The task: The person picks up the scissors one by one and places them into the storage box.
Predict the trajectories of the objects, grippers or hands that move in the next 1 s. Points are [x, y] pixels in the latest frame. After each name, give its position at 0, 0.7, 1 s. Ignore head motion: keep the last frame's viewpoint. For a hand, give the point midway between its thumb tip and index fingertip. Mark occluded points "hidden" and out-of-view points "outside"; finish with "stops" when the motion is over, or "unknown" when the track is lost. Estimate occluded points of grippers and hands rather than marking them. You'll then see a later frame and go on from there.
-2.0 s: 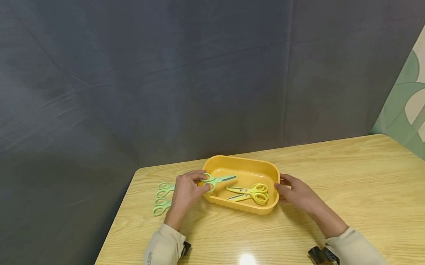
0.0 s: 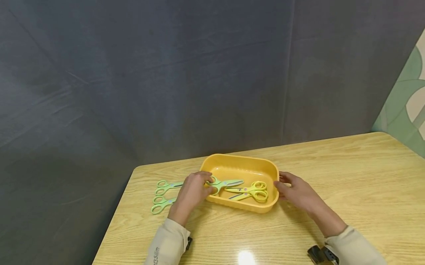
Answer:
left hand: [220, 186] [214, 177] unknown

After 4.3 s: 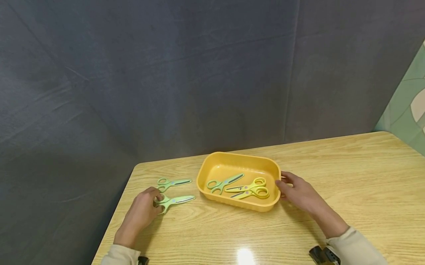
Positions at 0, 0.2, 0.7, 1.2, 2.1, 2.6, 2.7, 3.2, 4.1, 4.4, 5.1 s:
green scissors: [173, 201] [174, 200] [175, 202] [176, 199] [177, 199] [175, 197] [175, 197] [176, 194] [190, 181] [194, 179] hidden
left hand: [168, 205] [170, 203] [170, 203] [171, 201] [172, 200] [169, 199] [169, 198] [170, 197] [185, 184] [189, 182] unknown

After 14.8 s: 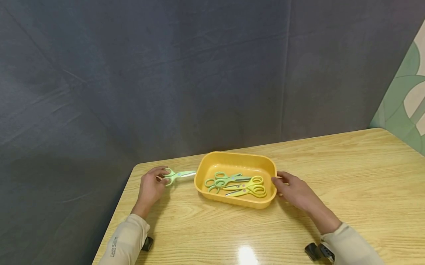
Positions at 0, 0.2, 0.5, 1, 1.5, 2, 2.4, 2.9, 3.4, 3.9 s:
green scissors: [177, 175] [177, 174] [177, 174] [174, 172] [181, 172] [185, 171] [191, 171] [200, 172] [206, 172] hidden
left hand: [174, 176] [174, 176] [173, 175] [171, 174] [178, 173] [182, 173] [186, 173] [194, 173] [201, 173] unknown

